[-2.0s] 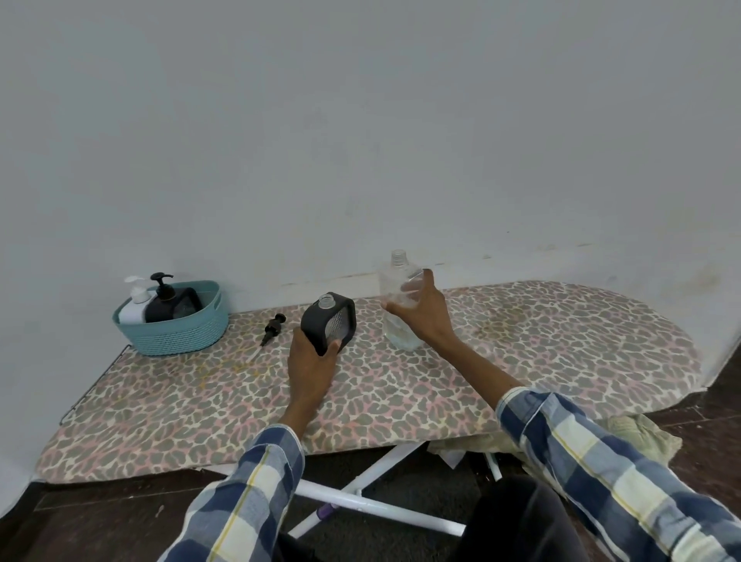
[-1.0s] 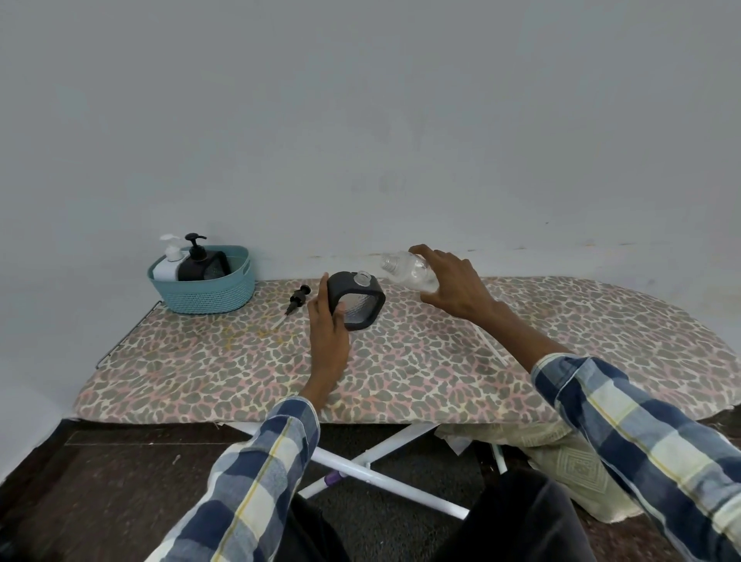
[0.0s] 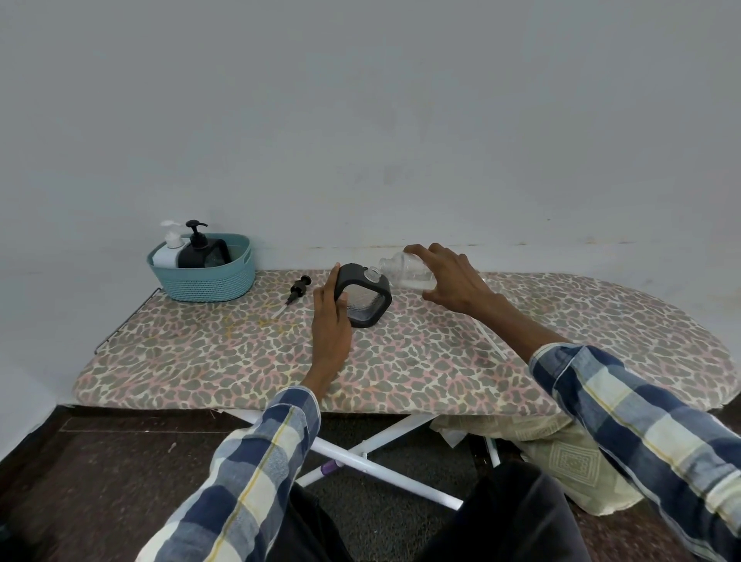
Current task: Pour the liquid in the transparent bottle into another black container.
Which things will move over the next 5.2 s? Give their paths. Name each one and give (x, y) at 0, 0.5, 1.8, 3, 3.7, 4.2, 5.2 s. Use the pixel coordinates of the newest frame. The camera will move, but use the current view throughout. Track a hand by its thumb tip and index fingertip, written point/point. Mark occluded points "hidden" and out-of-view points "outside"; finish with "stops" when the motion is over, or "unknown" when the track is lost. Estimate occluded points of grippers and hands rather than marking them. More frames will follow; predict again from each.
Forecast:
transparent plastic bottle: (417, 271) (418, 270) (436, 267) (437, 264) stops
right hand: (424, 293)/(409, 249) (426, 290)/(408, 248) (434, 287)/(410, 245) (439, 281)/(409, 243) (443, 278)/(408, 244) (447, 271)/(408, 244) (452, 270)/(408, 244)

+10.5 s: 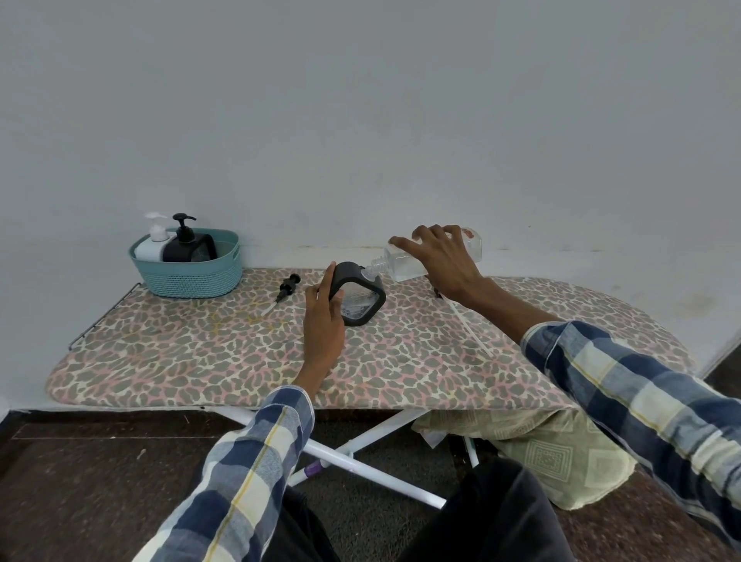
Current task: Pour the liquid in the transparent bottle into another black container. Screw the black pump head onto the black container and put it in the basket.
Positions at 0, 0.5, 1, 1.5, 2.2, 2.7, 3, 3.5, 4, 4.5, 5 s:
transparent plastic bottle: (426, 256) (426, 261) (405, 254) (418, 266) stops
black pump head with short tube: (287, 287) (287, 287) (287, 287) (287, 287) (287, 287) (292, 283) (294, 285) (289, 262) (291, 226) (316, 230) (352, 264)
left hand: (339, 287)/(333, 262) (337, 289)/(330, 263) (327, 296)/(318, 285) (337, 293)/(332, 285) (333, 296)/(333, 284) (303, 293)/(302, 283) (304, 292)/(302, 285) (302, 267)/(290, 267) (300, 225)/(306, 226) (326, 229)/(323, 231) (360, 273)/(356, 262)
right hand: (444, 261)/(399, 242) (434, 276)/(400, 243) (397, 279)/(413, 237) (395, 271)/(430, 247) (351, 302)/(377, 277) (351, 311)/(369, 292) stops

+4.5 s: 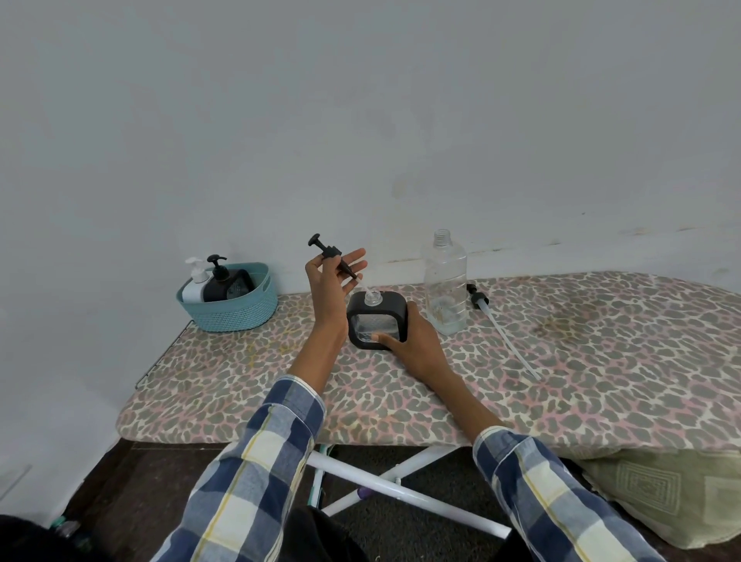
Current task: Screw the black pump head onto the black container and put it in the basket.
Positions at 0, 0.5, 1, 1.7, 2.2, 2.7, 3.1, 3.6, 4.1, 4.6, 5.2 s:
black pump head with short tube: (332, 255) (374, 285) (369, 285) stops
left hand: (335, 257)/(334, 258) (377, 296)/(372, 286) (381, 288)/(369, 284) (383, 292)/(367, 285) (378, 292)/(368, 288) (378, 293)/(369, 287) (381, 293)/(369, 286) (374, 295)/(373, 290) (375, 293)/(380, 288) (382, 294)/(371, 288) (377, 294)/(374, 283)

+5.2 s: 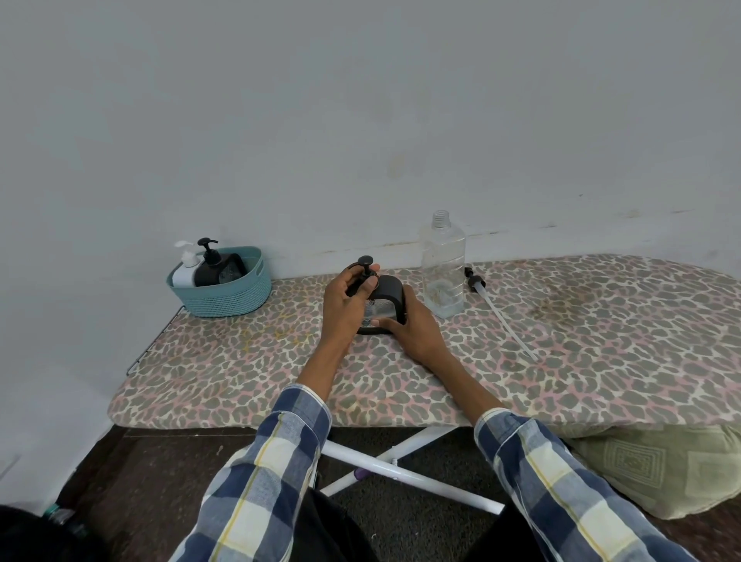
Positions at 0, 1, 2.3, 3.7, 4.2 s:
black square container with clear window: (380, 305) (375, 305) (377, 305) (246, 242) (228, 257)
black pump head with short tube: (365, 272) (368, 274) (370, 273) (255, 206) (227, 232)
left hand: (374, 277)/(370, 265) (356, 265)/(384, 276) (351, 285)/(353, 287) (234, 305)/(196, 284) (237, 308)/(198, 284)
right hand: (377, 318)/(390, 289) (379, 315)/(389, 281) (375, 317)/(390, 298) (228, 254)/(257, 215) (206, 275)/(237, 236)

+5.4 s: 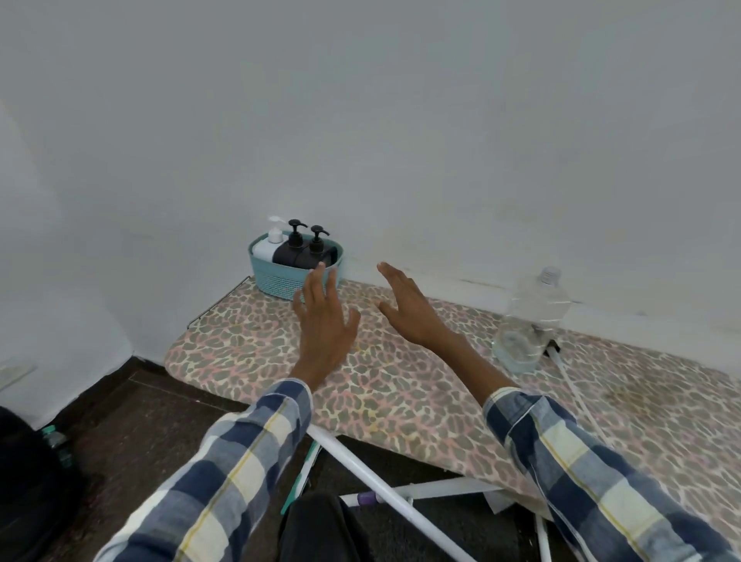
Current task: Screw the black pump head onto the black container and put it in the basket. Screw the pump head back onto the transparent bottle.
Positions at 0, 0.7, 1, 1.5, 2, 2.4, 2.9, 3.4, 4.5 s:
transparent plastic bottle: (533, 322) (533, 322) (538, 323) (539, 325) (540, 324) (491, 319) (501, 325) (502, 325) (454, 315)
black pump head with long white tube: (556, 356) (556, 356) (556, 356) (560, 349) (672, 326) (643, 315) (668, 308) (668, 289) (475, 259)
left hand: (354, 311)/(333, 271) (549, 341)/(504, 286) (584, 327)/(538, 277) (576, 330)/(539, 289) (581, 335)/(546, 286) (519, 339)/(506, 284) (522, 352)/(519, 293) (522, 353)/(519, 294) (486, 311)/(452, 277)
right hand: (379, 300)/(383, 264) (615, 325)/(607, 309) (578, 349)/(579, 351) (560, 341)/(574, 366) (695, 322)/(667, 325) (665, 315)/(644, 312) (686, 307)/(675, 306) (688, 290)/(675, 287) (475, 273)/(474, 261)

